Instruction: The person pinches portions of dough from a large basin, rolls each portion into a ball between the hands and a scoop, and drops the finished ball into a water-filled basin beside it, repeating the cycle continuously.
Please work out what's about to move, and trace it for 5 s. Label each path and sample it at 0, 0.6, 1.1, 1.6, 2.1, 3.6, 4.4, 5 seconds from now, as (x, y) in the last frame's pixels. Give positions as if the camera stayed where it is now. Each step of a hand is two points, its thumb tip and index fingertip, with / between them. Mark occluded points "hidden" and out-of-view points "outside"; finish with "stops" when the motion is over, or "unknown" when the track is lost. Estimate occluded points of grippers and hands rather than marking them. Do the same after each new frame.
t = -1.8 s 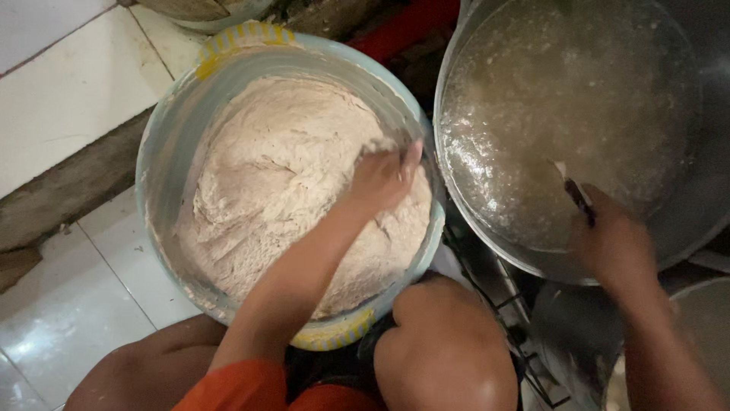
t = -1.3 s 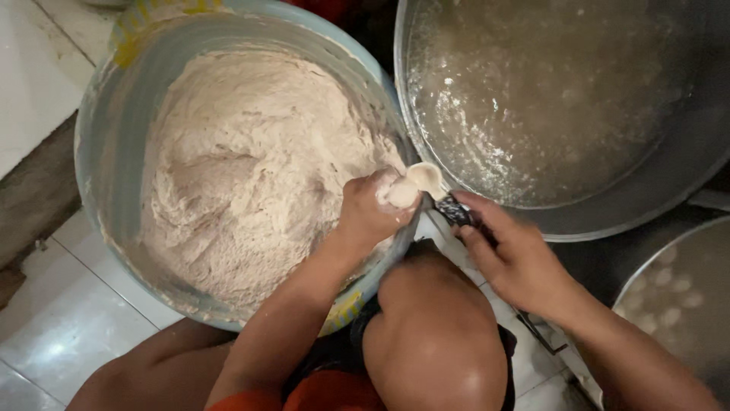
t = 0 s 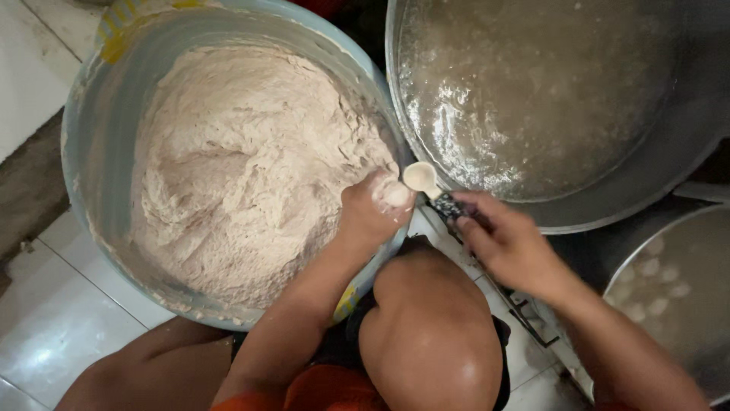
white scoop with black handle: (437, 196) (509, 180) (430, 216) (526, 144) (584, 120) (496, 173) (435, 207) (526, 136)
pale dough ball: (395, 194) (482, 163) hidden hidden hidden hidden hidden hidden
pale dough ball: hidden hidden (409, 200) (513, 122) (529, 111) hidden hidden hidden
left hand: (414, 192)/(398, 178) (409, 184)/(392, 178) (424, 202)/(409, 181) (210, 238)/(182, 262) (312, 271)/(304, 266) (396, 195)/(379, 194) (401, 185)/(361, 160) (399, 192)/(375, 172)
right hand: (465, 223)/(457, 196) (522, 208)/(524, 173) (451, 238)/(443, 208) (530, 174)/(534, 140) (576, 155)/(589, 123) (511, 206)/(512, 183) (460, 231)/(449, 210) (528, 160)/(545, 134)

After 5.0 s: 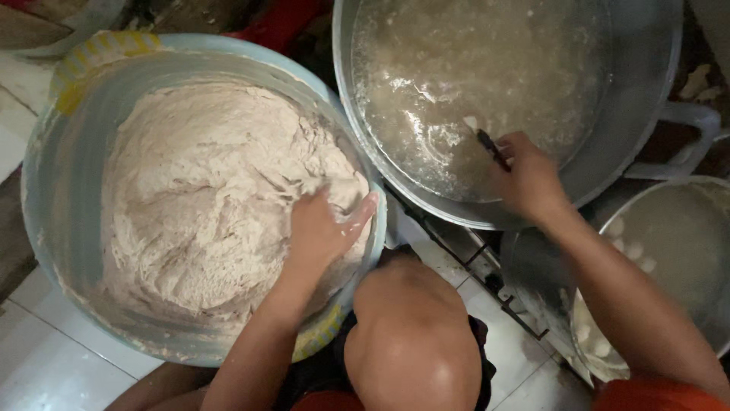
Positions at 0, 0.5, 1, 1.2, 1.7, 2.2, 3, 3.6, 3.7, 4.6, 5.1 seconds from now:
white scoop with black handle: (484, 138) (408, 201) (448, 188) (477, 170) (395, 221) (479, 154) (394, 213) (470, 115) (474, 111) (389, 193) (411, 167)
pale dough ball: hidden (365, 206) (432, 167) (448, 156) hidden hidden hidden hidden hidden hidden hidden
pale dough ball: hidden hidden hidden hidden (373, 208) (456, 140) hidden hidden hidden hidden hidden
pale dough ball: hidden hidden hidden hidden hidden hidden (362, 206) (456, 99) (455, 96) hidden hidden
left hand: (369, 205)/(345, 188) (382, 201)/(365, 192) (375, 200)/(345, 193) (372, 195)/(352, 186) (377, 213)/(364, 193) (363, 213)/(320, 213) (375, 207)/(359, 190) (353, 174)/(302, 159) (357, 177)/(310, 164) (366, 196)/(344, 179) (367, 183)/(352, 176)
right hand: (488, 160)/(501, 134) (436, 231)/(426, 201) (467, 220)/(458, 189) (490, 201)/(488, 172) (414, 250)/(403, 219) (492, 182)/(496, 148) (416, 242)/(409, 210) (476, 142)/(474, 110) (474, 132)/(477, 100) (417, 216)/(408, 191) (437, 188)/(430, 160)

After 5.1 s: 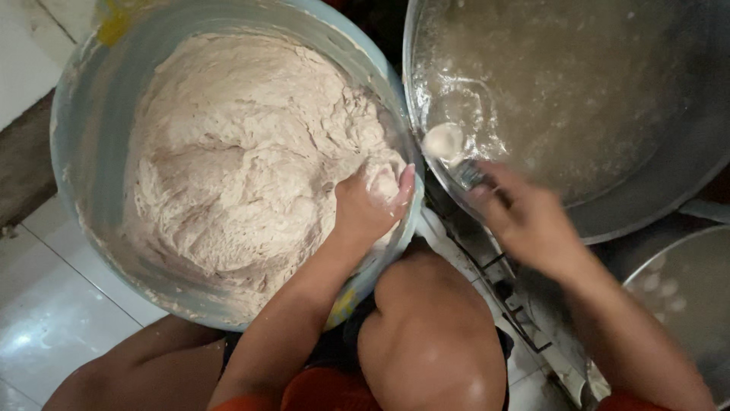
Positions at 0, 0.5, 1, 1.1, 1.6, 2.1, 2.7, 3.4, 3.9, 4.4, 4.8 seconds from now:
white scoop with black handle: (459, 163) (433, 182) (513, 94) (522, 88) (451, 176) (441, 192) (443, 196) (502, 169) (428, 210) (500, 131) (546, 114)
pale dough ball: (383, 183) (412, 163) (497, 72) (502, 68) hidden hidden hidden hidden hidden hidden hidden
pale dough ball: hidden hidden hidden hidden (387, 186) (421, 170) hidden hidden hidden hidden hidden
pale dough ball: hidden hidden hidden hidden hidden hidden (395, 191) (477, 152) hidden hidden hidden
pale dough ball: hidden hidden hidden hidden hidden hidden hidden hidden (403, 193) (495, 105) (517, 92)
left hand: (408, 172)/(393, 163) (402, 198)/(353, 172) (399, 180)/(343, 161) (404, 180)/(344, 155) (405, 170)/(393, 167) (405, 185)/(384, 170) (415, 185)/(400, 172) (413, 189)/(390, 186) (412, 195)/(405, 183) (393, 147)/(354, 109) (406, 159)/(390, 167)
right hand: (482, 191)/(480, 159) (455, 207)/(445, 176) (509, 110)/(522, 73) (523, 107)/(533, 67) (473, 204)/(473, 183) (466, 225)/(457, 191) (467, 228)/(463, 191) (509, 199)/(515, 162) (445, 240)/(441, 206) (503, 169)/(503, 136) (547, 148)/(557, 120)

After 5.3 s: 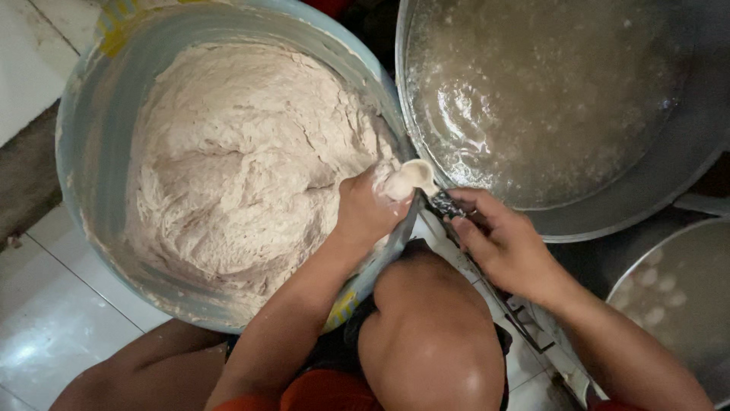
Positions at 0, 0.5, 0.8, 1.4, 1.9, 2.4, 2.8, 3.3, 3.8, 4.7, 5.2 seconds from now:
white scoop with black handle: (435, 194) (478, 150) (491, 142) (445, 173) (462, 170) (432, 186) (532, 104) (418, 193) (467, 65) (421, 163) (457, 117)
pale dough ball: (398, 186) (466, 126) hidden hidden hidden hidden hidden hidden hidden hidden hidden
pale dough ball: hidden hidden (385, 179) (428, 148) hidden hidden hidden hidden hidden hidden hidden
pale dough ball: hidden hidden hidden hidden (388, 186) (411, 168) (499, 88) hidden hidden hidden hidden
pale dough ball: hidden hidden hidden hidden hidden hidden hidden (396, 177) (460, 35) hidden hidden
pale dough ball: hidden hidden hidden hidden hidden hidden hidden hidden hidden (378, 167) (443, 89)
left hand: (414, 185)/(400, 173) (409, 173)/(386, 167) (407, 170)/(393, 171) (409, 182)/(386, 175) (410, 179)/(396, 174) (405, 185)/(391, 171) (405, 177)/(396, 176) (403, 181)/(394, 167) (354, 112)/(310, 110) (404, 155)/(386, 154) (404, 161)/(386, 161)
right hand: (455, 223)/(450, 192) (492, 180)/(490, 154) (509, 178)/(504, 155) (471, 202)/(459, 171) (487, 196)/(480, 169) (460, 207)/(446, 179) (532, 128)/(536, 95) (435, 220)/(427, 189) (458, 92)/(461, 47) (447, 192)/(440, 164) (473, 146)/(470, 120)

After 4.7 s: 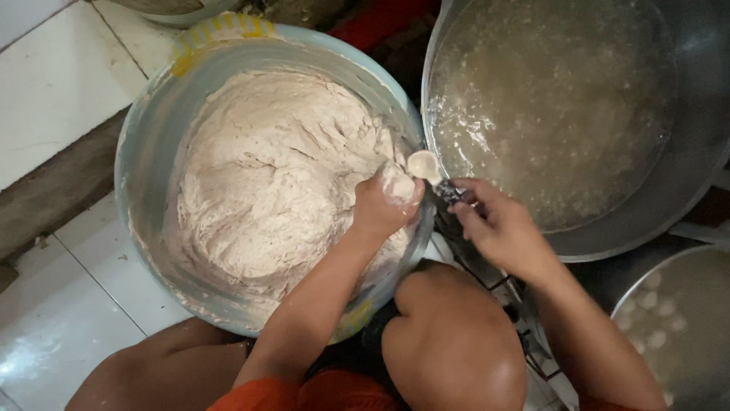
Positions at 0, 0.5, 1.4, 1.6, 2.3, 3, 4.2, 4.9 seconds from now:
white scoop with black handle: (439, 184) (471, 146) (463, 169) (521, 126) (450, 203) (455, 214) (466, 219) (526, 216)
pale dough ball: (400, 186) (460, 121) hidden hidden hidden hidden hidden hidden
pale dough ball: hidden hidden (446, 145) (497, 112) hidden hidden hidden hidden
pale dough ball: hidden hidden hidden hidden hidden hidden (415, 211) (499, 201)
left hand: (425, 176)/(408, 175) (423, 182)/(406, 182) (429, 186)/(400, 176) (428, 193)/(420, 180) (431, 194)/(410, 184) (438, 206)/(425, 195) (435, 206)/(423, 196) (426, 212)/(418, 199)
right hand: (462, 211)/(457, 186) (486, 172)/(483, 149) (480, 196)/(472, 168) (531, 148)/(536, 117) (472, 228)/(462, 200) (472, 242)/(467, 212) (488, 244)/(479, 221) (532, 239)/(535, 213)

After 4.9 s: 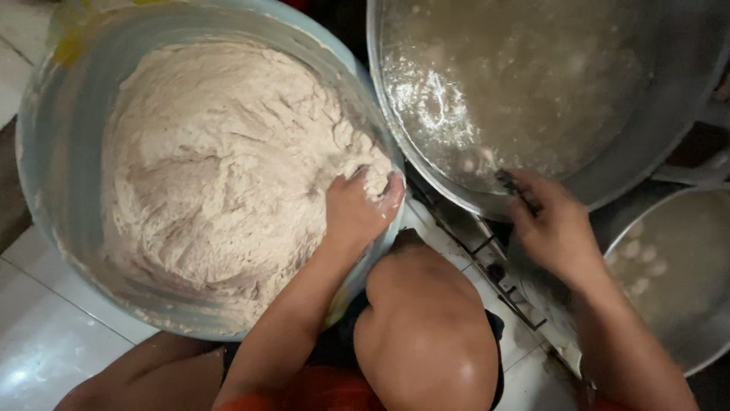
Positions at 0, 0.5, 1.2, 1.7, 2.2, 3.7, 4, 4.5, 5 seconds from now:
white scoop with black handle: (502, 176) (419, 214) (442, 194) (465, 179) (523, 139) (433, 208) (501, 178) (428, 208) (511, 146)
pale dough ball: hidden hidden (391, 198) (451, 156) hidden hidden hidden hidden hidden
pale dough ball: hidden hidden hidden hidden hidden (414, 190) (478, 164) hidden hidden
pale dough ball: hidden hidden hidden hidden hidden hidden hidden (406, 193) (490, 127)
left hand: (395, 184)/(385, 171) (405, 183)/(393, 175) (411, 192)/(394, 177) (375, 154)/(342, 133) (396, 166)/(379, 167) (410, 202)/(384, 169) (410, 188)/(385, 178) (412, 201)/(398, 185) (382, 180)/(352, 143)
right hand: (509, 200)/(511, 171) (440, 235)/(426, 209) (464, 225)/(460, 191) (482, 207)/(478, 173) (526, 176)/(535, 148) (452, 232)/(440, 203) (510, 201)/(513, 169) (442, 232)/(435, 197) (517, 171)/(522, 140)

